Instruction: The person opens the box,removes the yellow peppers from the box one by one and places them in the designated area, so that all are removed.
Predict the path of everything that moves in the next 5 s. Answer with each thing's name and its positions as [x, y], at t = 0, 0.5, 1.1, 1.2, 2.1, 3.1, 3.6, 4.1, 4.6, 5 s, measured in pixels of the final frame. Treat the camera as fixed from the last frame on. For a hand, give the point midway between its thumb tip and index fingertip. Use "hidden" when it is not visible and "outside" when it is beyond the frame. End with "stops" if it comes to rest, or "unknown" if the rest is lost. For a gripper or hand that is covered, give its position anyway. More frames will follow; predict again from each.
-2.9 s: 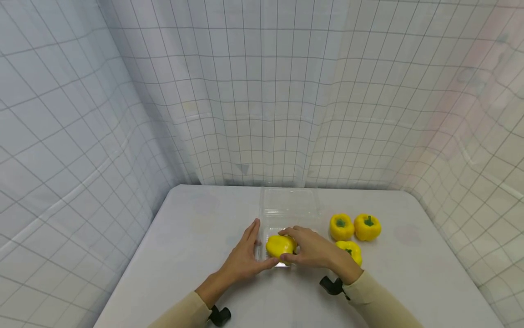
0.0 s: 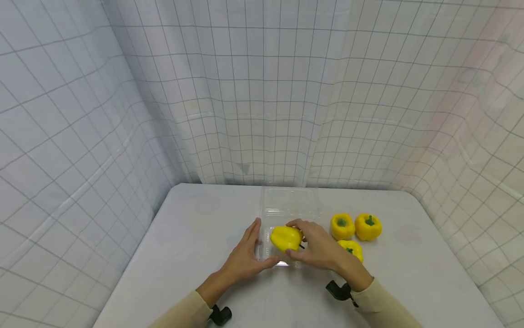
yellow bell pepper: [286, 239] [290, 237] [297, 234] [298, 234] [314, 229] [330, 225] [344, 224] [356, 223] [363, 224] [368, 226]
right hand: [278, 240] [281, 237] [287, 235] [288, 235] [305, 228] [322, 224] [335, 220] [344, 220] [351, 222] [356, 223]

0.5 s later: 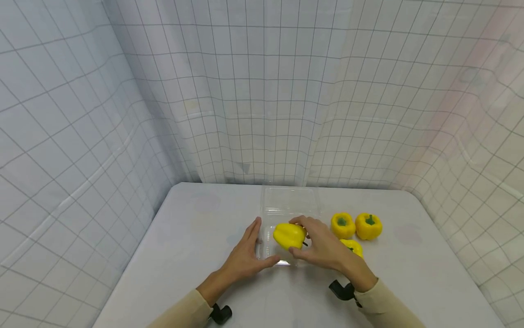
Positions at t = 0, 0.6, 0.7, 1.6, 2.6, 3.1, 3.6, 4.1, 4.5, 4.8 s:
yellow bell pepper: [290, 236] [297, 234] [298, 233] [315, 229] [331, 224] [345, 223] [356, 222] [364, 224] [368, 226] [371, 227]
right hand: [281, 237] [288, 234] [288, 234] [306, 228] [322, 224] [336, 220] [345, 220] [352, 222] [356, 223] [359, 224]

